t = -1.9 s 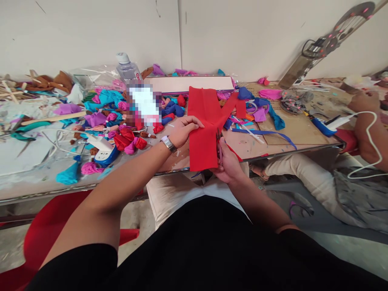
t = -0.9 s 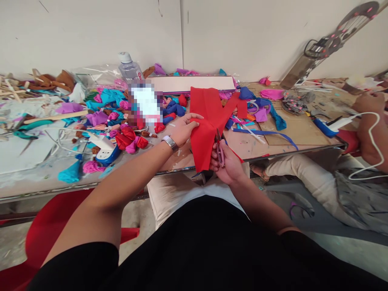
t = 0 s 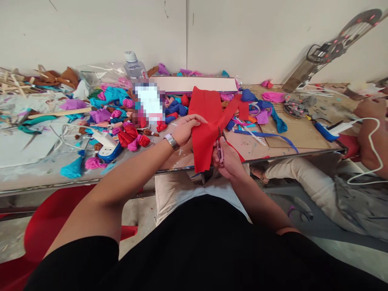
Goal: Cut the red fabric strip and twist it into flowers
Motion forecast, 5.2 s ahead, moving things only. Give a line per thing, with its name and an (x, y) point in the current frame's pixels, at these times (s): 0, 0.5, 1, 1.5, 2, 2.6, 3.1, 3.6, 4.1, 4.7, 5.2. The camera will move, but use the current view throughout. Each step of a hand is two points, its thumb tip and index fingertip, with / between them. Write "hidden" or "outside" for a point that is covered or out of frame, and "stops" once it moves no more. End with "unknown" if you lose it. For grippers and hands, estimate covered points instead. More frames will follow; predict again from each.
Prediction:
left hand: (200, 125)/(204, 124) (200, 124)/(203, 123) (202, 121)/(203, 119) (205, 123)/(205, 119) (206, 126)/(205, 118) (206, 126)/(205, 119) (206, 126)/(206, 119) (209, 129)/(207, 117) (207, 132)/(207, 116) (207, 132)/(211, 121) (207, 135)/(211, 119)
right hand: (223, 135)/(213, 146) (221, 137)/(214, 147) (219, 139)/(213, 150) (223, 138)/(213, 147) (222, 140)/(214, 148) (221, 140)/(215, 149) (222, 139)/(213, 147) (221, 139)/(213, 146) (223, 137)/(214, 144) (217, 143)/(212, 143) (219, 141)/(211, 142)

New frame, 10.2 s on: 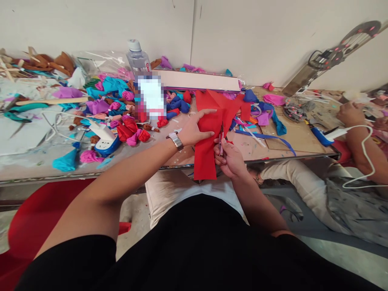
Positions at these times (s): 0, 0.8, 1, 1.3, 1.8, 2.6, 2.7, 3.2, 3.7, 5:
left hand: (212, 134)/(215, 111) (211, 127)/(213, 111) (212, 127)/(213, 112) (211, 128)/(213, 112) (211, 128)/(212, 113) (211, 127)/(212, 114) (211, 127)/(212, 114) (212, 127)/(212, 114) (207, 120)/(209, 111) (208, 123)/(208, 116)
right hand: (220, 136)/(215, 142) (221, 140)/(213, 140) (222, 139)/(214, 140) (221, 140)/(214, 140) (220, 142)/(214, 142) (219, 141)/(215, 142) (219, 141)/(215, 142) (219, 140)/(216, 143) (218, 142)/(216, 145) (217, 147)/(211, 149)

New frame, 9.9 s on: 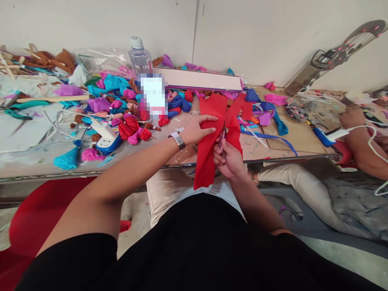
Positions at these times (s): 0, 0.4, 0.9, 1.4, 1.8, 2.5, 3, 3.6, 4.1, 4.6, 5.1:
small pink-handled scissors: (222, 139) (223, 138) (224, 136) (224, 137) (218, 147) (219, 143) (218, 142) (219, 141) (220, 143) (220, 143) (221, 139)
left hand: (213, 129)/(217, 120) (213, 128)/(217, 120) (213, 126)/(217, 121) (212, 125)/(217, 119) (210, 119)/(210, 114) (210, 125)/(212, 116) stops
right hand: (221, 138)/(217, 141) (221, 138)/(218, 142) (222, 136)/(218, 140) (221, 136)/(219, 141) (216, 148)/(214, 151) (218, 142)/(215, 146) (216, 142)/(214, 146) (219, 142)/(214, 144) (220, 143)/(215, 145) (219, 143)/(215, 146) (220, 136)/(216, 141)

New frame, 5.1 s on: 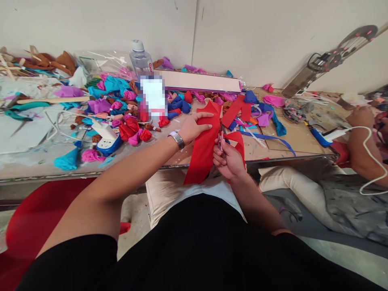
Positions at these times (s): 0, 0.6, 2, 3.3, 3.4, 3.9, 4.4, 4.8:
left hand: (211, 126)/(213, 116) (211, 127)/(213, 116) (211, 126)/(212, 116) (209, 122)/(207, 105) (209, 120)/(206, 103) (210, 117)/(207, 101) (210, 121)/(209, 103) (210, 122)/(209, 103)

